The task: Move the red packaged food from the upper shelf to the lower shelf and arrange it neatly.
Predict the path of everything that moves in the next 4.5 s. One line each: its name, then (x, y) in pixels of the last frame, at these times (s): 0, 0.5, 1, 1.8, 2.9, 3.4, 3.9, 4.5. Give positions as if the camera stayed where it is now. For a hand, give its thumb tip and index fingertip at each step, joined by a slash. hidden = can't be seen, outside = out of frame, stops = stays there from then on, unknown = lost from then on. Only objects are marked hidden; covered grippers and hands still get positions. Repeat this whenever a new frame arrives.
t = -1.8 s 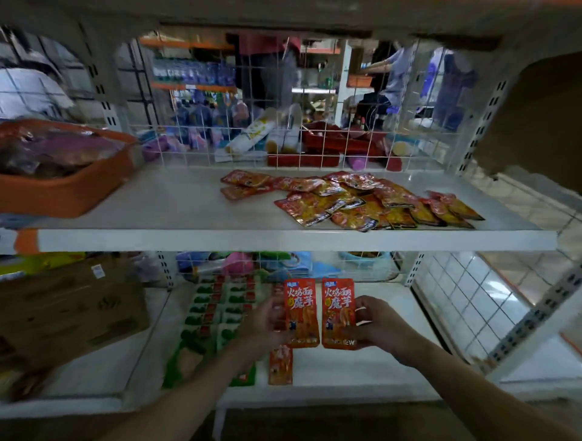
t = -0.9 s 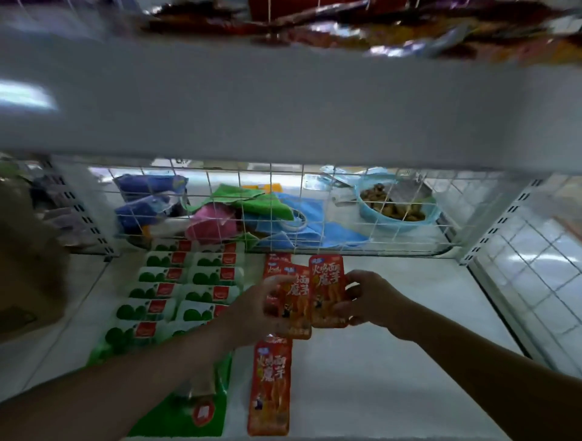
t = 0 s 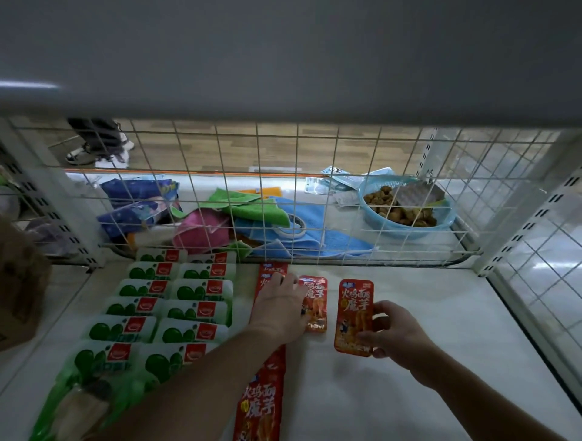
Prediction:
red konjac snack packet: (313, 305) (308, 287) (295, 276) (295, 276) hidden hidden hidden hidden
red konjac snack packet: (355, 317) (356, 321) (337, 312) (301, 302) stops
left hand: (314, 310)/(311, 282) (315, 300)/(312, 277) (305, 293)/(302, 266) (277, 295)/(274, 269) (301, 339)/(294, 266) unknown
right hand: (357, 337)/(362, 315) (360, 342)/(365, 319) (342, 329)/(349, 311) (308, 310)/(315, 300) (330, 368)/(345, 270) unknown

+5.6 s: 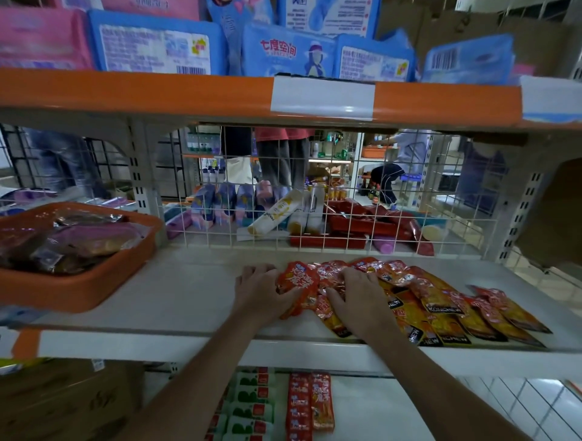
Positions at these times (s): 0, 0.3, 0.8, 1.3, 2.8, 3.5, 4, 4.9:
red konjac snack packet: (296, 285) (295, 270) (317, 281) (313, 277) outside (311, 434) (319, 419) (330, 415)
red konjac snack packet: (331, 273) (330, 275) (339, 271) (352, 275) outside (341, 421) (345, 421) (358, 422)
left hand: (303, 283)/(281, 266) (299, 273)/(290, 270) (319, 305)/(312, 273) (310, 302)/(305, 275) outside outside/(309, 396) (317, 438)/(320, 394) (318, 425)/(324, 392)
right hand: (327, 285)/(337, 277) (333, 286)/(339, 268) (346, 293)/(352, 264) (347, 299)/(348, 277) outside outside/(344, 422) outside/(348, 422) (360, 440)/(361, 420)

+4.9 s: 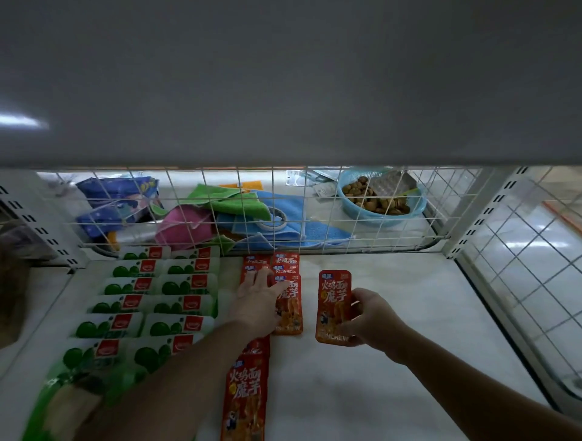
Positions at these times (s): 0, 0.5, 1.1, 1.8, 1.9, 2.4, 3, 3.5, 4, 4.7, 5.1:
red konjac snack packet: (288, 305) (271, 292) (271, 292) hidden hidden hidden hidden hidden hidden hidden hidden
red konjac snack packet: (334, 307) (294, 316) (285, 322) stops
left hand: (279, 313)/(288, 274) (271, 291)/(262, 261) (257, 298)/(248, 268) (272, 299)/(266, 267) (273, 305)/(271, 268) (260, 360)/(249, 260) unknown
right hand: (335, 329)/(338, 304) (298, 329)/(303, 313) (287, 325)/(296, 312) (297, 313)/(317, 280) (302, 311)/(320, 275) (298, 376)/(328, 276) unknown

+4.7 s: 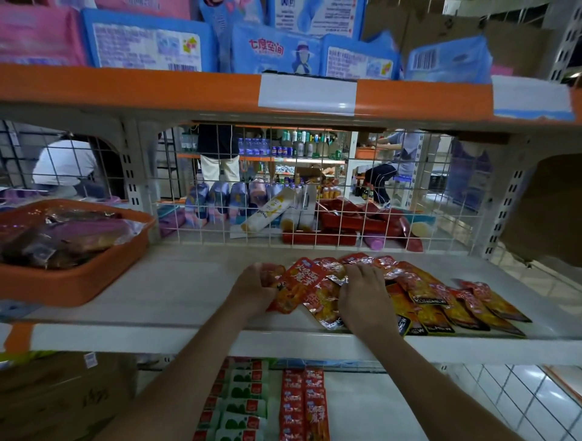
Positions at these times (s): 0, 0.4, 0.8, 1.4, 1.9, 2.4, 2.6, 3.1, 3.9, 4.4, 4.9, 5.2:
red konjac snack packet: (271, 275) (257, 255) (254, 249) (252, 248) (262, 252) (290, 280) (305, 309) (337, 400) (315, 435) (312, 435) (316, 432) (322, 436)
red konjac snack packet: (298, 284) (298, 284) (298, 284) (274, 281) (300, 257) (331, 280) (349, 301) (385, 399) (348, 431) (335, 413) (338, 437) (346, 440)
left hand: (276, 288)/(277, 267) (243, 267)/(244, 256) (250, 261)/(254, 250) (249, 261)/(249, 247) (269, 266)/(258, 247) (294, 297)/(285, 273) (307, 324)/(297, 291) (329, 405)/(317, 362) outside/(306, 395) outside/(306, 409) outside/(316, 407) outside/(315, 407)
right hand: (347, 282)/(348, 266) (343, 280)/(346, 264) (320, 278)/(310, 262) (278, 282)/(269, 264) (291, 257)/(300, 249) (339, 302)/(340, 282) (353, 327)/(361, 305) (392, 435)/(384, 386) outside/(353, 429) (335, 424)/(338, 411) outside/(343, 434) outside/(350, 436)

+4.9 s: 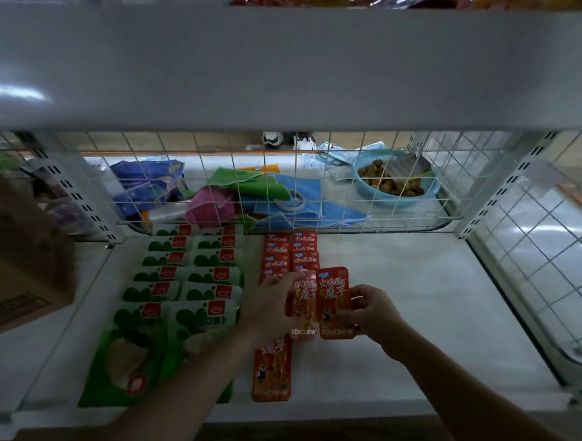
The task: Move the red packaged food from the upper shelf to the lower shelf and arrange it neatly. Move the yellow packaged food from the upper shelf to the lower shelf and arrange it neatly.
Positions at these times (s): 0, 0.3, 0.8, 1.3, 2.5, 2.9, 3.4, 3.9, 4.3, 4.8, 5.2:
red konjac snack packet: (303, 305) (313, 307) (315, 310) (305, 292) (305, 292) hidden hidden hidden hidden hidden hidden
red konjac snack packet: (335, 303) (346, 306) (342, 310) (324, 321) (311, 331) stops
left hand: (316, 319)/(306, 271) (313, 315)/(305, 272) (314, 318)/(313, 280) (304, 305)/(302, 269) (295, 311)/(288, 276) (311, 311)/(301, 258) (451, 371)/(378, 231) unknown
right hand: (336, 313)/(341, 299) (347, 315)/(351, 301) (341, 320)/(347, 306) (325, 330)/(332, 317) (322, 325)/(341, 293) (364, 329)/(379, 271) (449, 346)/(459, 252) unknown

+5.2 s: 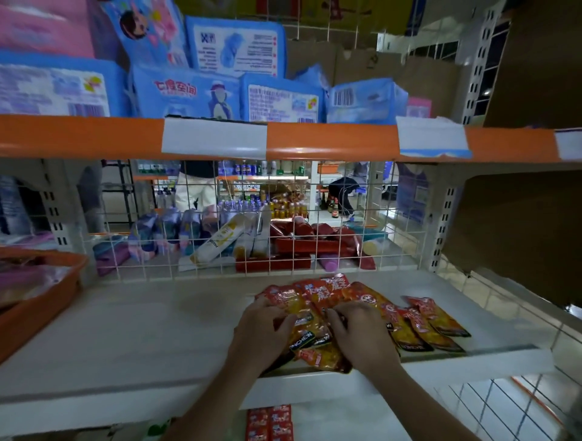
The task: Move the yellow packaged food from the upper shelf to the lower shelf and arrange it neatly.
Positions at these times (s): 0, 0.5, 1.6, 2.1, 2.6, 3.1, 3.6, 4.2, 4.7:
red konjac snack packet: (286, 303) (288, 307) (291, 298) (290, 296) (293, 290) (309, 399) outside outside outside
red konjac snack packet: (326, 295) (324, 294) (337, 287) (332, 282) (339, 312) (371, 418) outside outside outside
left hand: (295, 310)/(291, 314) (303, 313)/(300, 305) (287, 312)/(287, 289) (287, 314)/(284, 294) (297, 319)/(293, 294) outside/(306, 409) outside outside outside
right hand: (329, 307)/(331, 322) (337, 311)/(336, 299) (334, 306)/(346, 283) (331, 300)/(330, 277) (343, 333)/(356, 322) outside/(375, 415) outside outside outside

